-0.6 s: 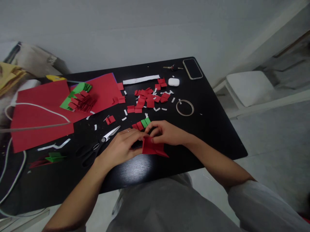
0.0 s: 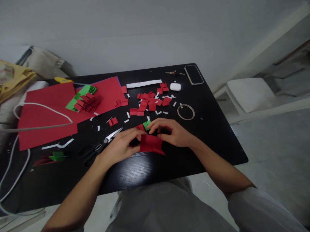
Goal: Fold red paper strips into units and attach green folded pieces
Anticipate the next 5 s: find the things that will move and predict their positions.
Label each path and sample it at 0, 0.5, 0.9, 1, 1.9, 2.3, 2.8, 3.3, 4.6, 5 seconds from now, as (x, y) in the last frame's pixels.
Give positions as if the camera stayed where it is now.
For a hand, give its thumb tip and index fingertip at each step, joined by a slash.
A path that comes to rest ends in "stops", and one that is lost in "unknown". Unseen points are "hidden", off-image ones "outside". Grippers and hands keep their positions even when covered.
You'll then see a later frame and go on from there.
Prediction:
folded red paper piece: (151, 144) (148, 138) (146, 134) (147, 134) (150, 137) (150, 138) (145, 139) (144, 140) (143, 144) (139, 146)
left hand: (145, 144)/(147, 136) (139, 136)/(140, 128) (137, 134)/(138, 126) (137, 133)/(136, 126) (142, 137)/(142, 131) (136, 144)/(146, 136) (144, 135)/(143, 132) (143, 135)/(144, 134) (141, 132)/(139, 130) (144, 134)/(142, 133)
right hand: (158, 136)/(150, 135) (157, 153)/(149, 141) (152, 135)/(156, 130) (152, 131)/(158, 129) (152, 130)/(150, 128) (153, 128)/(151, 127) (150, 133)/(146, 133) (150, 132)/(146, 133) (157, 128)/(147, 128) (149, 134)/(145, 132)

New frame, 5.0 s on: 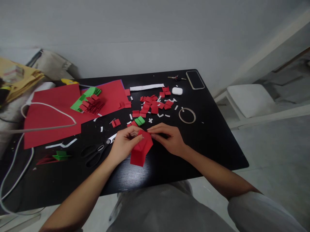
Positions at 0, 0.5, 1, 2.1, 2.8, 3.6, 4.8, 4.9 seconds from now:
folded red paper piece: (141, 148) (137, 145) (138, 147) (140, 150) (141, 152) (140, 150) (137, 164) (137, 165)
left hand: (146, 136)/(144, 135) (147, 136)/(142, 137) (150, 140)/(145, 141) (147, 141)/(147, 140) (146, 140)/(146, 140) (143, 136)/(146, 136) (147, 155)/(147, 152) (147, 155)/(148, 153)
right hand: (152, 136)/(148, 134) (150, 138)/(149, 135) (149, 139)/(150, 138) (149, 143)/(149, 140) (150, 142)/(149, 140) (151, 137)/(149, 136) (153, 152)/(152, 153) (154, 153)/(152, 155)

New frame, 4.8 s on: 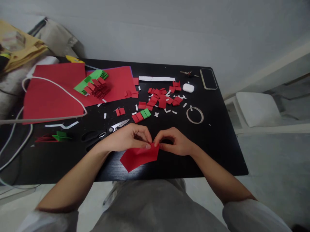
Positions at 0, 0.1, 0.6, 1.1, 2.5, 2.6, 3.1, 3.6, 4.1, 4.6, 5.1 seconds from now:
folded red paper piece: (139, 157) (140, 157) (141, 159) (141, 172) (143, 148) (143, 148) (141, 146) (163, 53) (145, 66) (155, 83) (161, 93)
left hand: (151, 148)/(150, 145) (151, 149)/(151, 147) (151, 150)/(151, 148) (148, 158)/(152, 159) (147, 129)/(152, 134) (147, 128)/(152, 133) (150, 131)/(155, 131) (125, 73)/(111, 58) (144, 84)/(142, 85) (141, 84)/(138, 75) (147, 89)/(143, 96)
right hand: (157, 147)/(155, 147) (158, 148)/(155, 149) (158, 145)/(155, 149) (152, 162)/(153, 152) (158, 133)/(159, 129) (161, 130)/(161, 129) (164, 138)/(156, 142) (177, 88)/(167, 79) (154, 104)/(143, 85) (149, 97)/(157, 102) (153, 90)/(150, 94)

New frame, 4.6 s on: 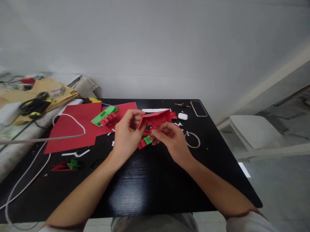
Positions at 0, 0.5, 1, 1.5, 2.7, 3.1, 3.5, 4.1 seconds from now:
folded red paper piece: (155, 120) (160, 126) (157, 124) (158, 124) (159, 124) (159, 126) (153, 125) (156, 127)
left hand: (146, 120)/(144, 115) (150, 123)/(147, 128) (152, 123)/(151, 128) (149, 124)/(148, 131) (152, 123)/(151, 131) (152, 124)/(152, 129) (151, 122)/(151, 125) (151, 122)/(150, 126)
right hand: (152, 130)/(157, 133) (154, 125)/(152, 127) (154, 124)/(152, 126) (156, 123)/(153, 126) (154, 124)/(153, 127) (154, 125)/(153, 128) (151, 126)/(152, 129) (151, 126)/(151, 129)

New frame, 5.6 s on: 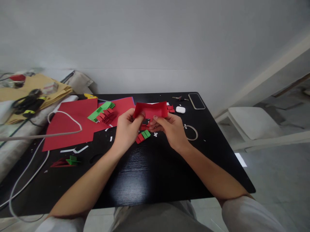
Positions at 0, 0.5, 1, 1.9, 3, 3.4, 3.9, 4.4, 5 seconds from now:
folded red paper piece: (151, 111) (147, 112) (154, 118) (153, 118) (151, 120) (153, 126) (150, 130) (150, 136) (148, 133)
left hand: (145, 113)/(143, 120) (145, 112)/(143, 121) (155, 121)/(147, 121) (144, 115)/(143, 109) (142, 114)/(142, 112) (149, 118)/(150, 119) (149, 120)/(150, 121) (152, 123)/(151, 126) (146, 120)/(146, 124)
right hand: (152, 116)/(152, 119) (154, 117)/(166, 104) (167, 107)/(161, 107) (162, 113)/(163, 110) (164, 112)/(162, 112) (157, 118)/(156, 116) (154, 121)/(155, 121) (155, 122)/(154, 124) (166, 115)/(166, 118)

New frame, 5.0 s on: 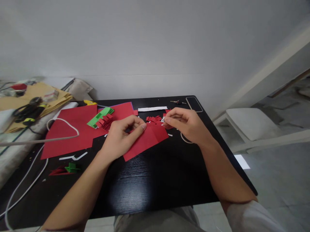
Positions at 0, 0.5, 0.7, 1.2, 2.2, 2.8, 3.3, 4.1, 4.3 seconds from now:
folded red paper piece: (146, 138) (150, 138) (152, 135) (153, 134) (158, 132) (158, 144) (159, 145) (157, 144) (159, 137)
left hand: (145, 125)/(145, 128) (148, 127)/(146, 131) (148, 128)/(145, 131) (147, 126)/(144, 129) (143, 126)/(144, 128) (150, 135)/(145, 141) (147, 133)/(145, 137) (146, 132)/(143, 136) (135, 126)/(134, 130)
right hand: (163, 120)/(164, 122) (157, 123)/(158, 126) (156, 125)/(157, 122) (157, 125)/(158, 124) (158, 125)/(160, 125) (152, 132)/(153, 134) (151, 131)/(151, 133) (152, 134)/(151, 134) (158, 125)/(159, 126)

